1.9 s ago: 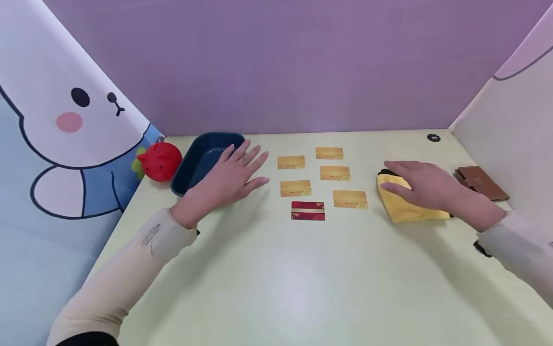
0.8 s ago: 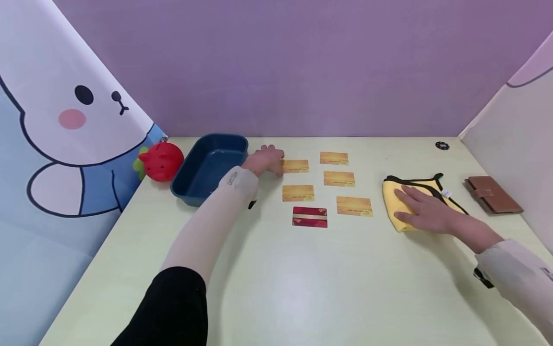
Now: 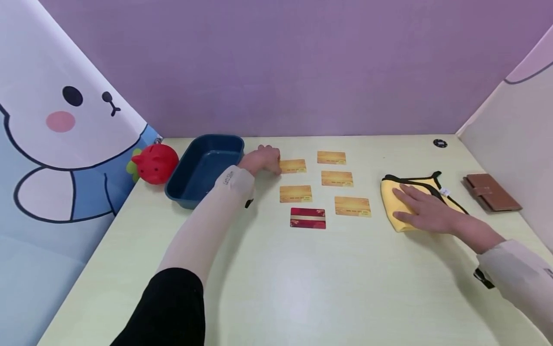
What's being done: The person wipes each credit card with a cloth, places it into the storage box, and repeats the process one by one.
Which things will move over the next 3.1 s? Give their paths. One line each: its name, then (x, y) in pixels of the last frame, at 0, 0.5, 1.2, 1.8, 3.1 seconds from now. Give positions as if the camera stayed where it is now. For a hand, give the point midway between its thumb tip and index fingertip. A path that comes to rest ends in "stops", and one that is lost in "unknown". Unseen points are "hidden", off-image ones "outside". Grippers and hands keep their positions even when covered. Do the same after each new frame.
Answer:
gold credit card: (292, 166) (292, 164) (295, 163) (303, 147) (312, 127)
yellow cloth with black trim: (415, 201) (415, 201) (415, 201) (415, 202) (366, 117)
left hand: (277, 168) (277, 163) (281, 164) (288, 154) (299, 123)
right hand: (393, 201) (393, 202) (393, 202) (400, 202) (370, 122)

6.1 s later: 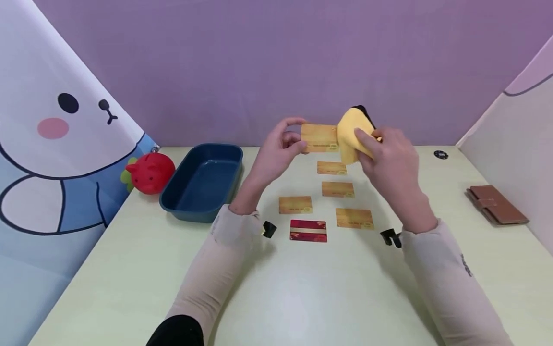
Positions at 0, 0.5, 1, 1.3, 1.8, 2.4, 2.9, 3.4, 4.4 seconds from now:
gold credit card: (319, 138) (317, 131) (313, 127) (318, 136) (317, 139) (321, 131) (316, 137) (314, 138) (321, 136)
yellow cloth with black trim: (355, 134) (370, 122) (370, 119) (354, 124) (342, 132) (374, 121) (343, 129) (335, 134) (355, 133)
left hand: (306, 130) (304, 130) (302, 132) (308, 131) (317, 136) (303, 126) (311, 133) (314, 136) (306, 130)
right hand: (358, 139) (375, 129) (374, 126) (360, 132) (343, 143) (379, 128) (356, 139) (339, 147) (358, 140)

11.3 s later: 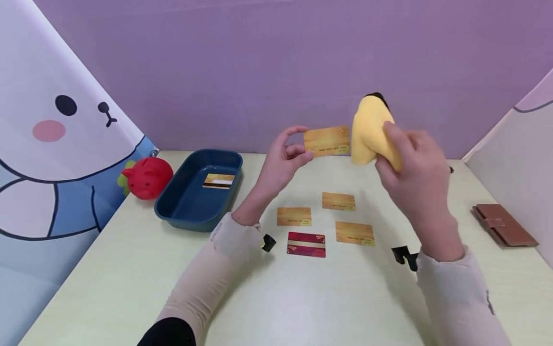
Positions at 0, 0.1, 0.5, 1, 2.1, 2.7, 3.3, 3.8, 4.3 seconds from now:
gold credit card: (327, 141) (326, 144) (319, 150) (326, 147) (317, 151) (321, 138) (315, 147) (315, 144) (317, 150)
yellow cloth with black trim: (372, 130) (363, 132) (345, 143) (365, 140) (341, 144) (377, 136) (377, 135) (373, 132) (348, 140)
left hand: (309, 141) (312, 143) (319, 149) (312, 145) (317, 151) (304, 138) (302, 142) (299, 139) (311, 145)
right hand: (385, 138) (373, 143) (347, 157) (367, 150) (342, 156) (383, 143) (384, 143) (380, 142) (352, 152)

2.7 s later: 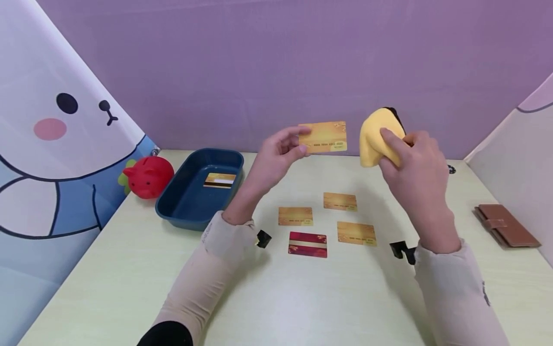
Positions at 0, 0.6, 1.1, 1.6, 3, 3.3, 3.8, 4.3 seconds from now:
gold credit card: (323, 137) (317, 146) (317, 143) (319, 149) (321, 145) (318, 149) (319, 152) (328, 148)
yellow cloth with black trim: (380, 136) (380, 135) (376, 132) (350, 140) (358, 138) (346, 144) (345, 147) (365, 141)
left hand: (307, 138) (304, 142) (301, 138) (314, 145) (309, 140) (316, 146) (319, 150) (314, 145)
right hand: (386, 143) (387, 143) (383, 141) (354, 151) (362, 148) (349, 155) (345, 158) (368, 149)

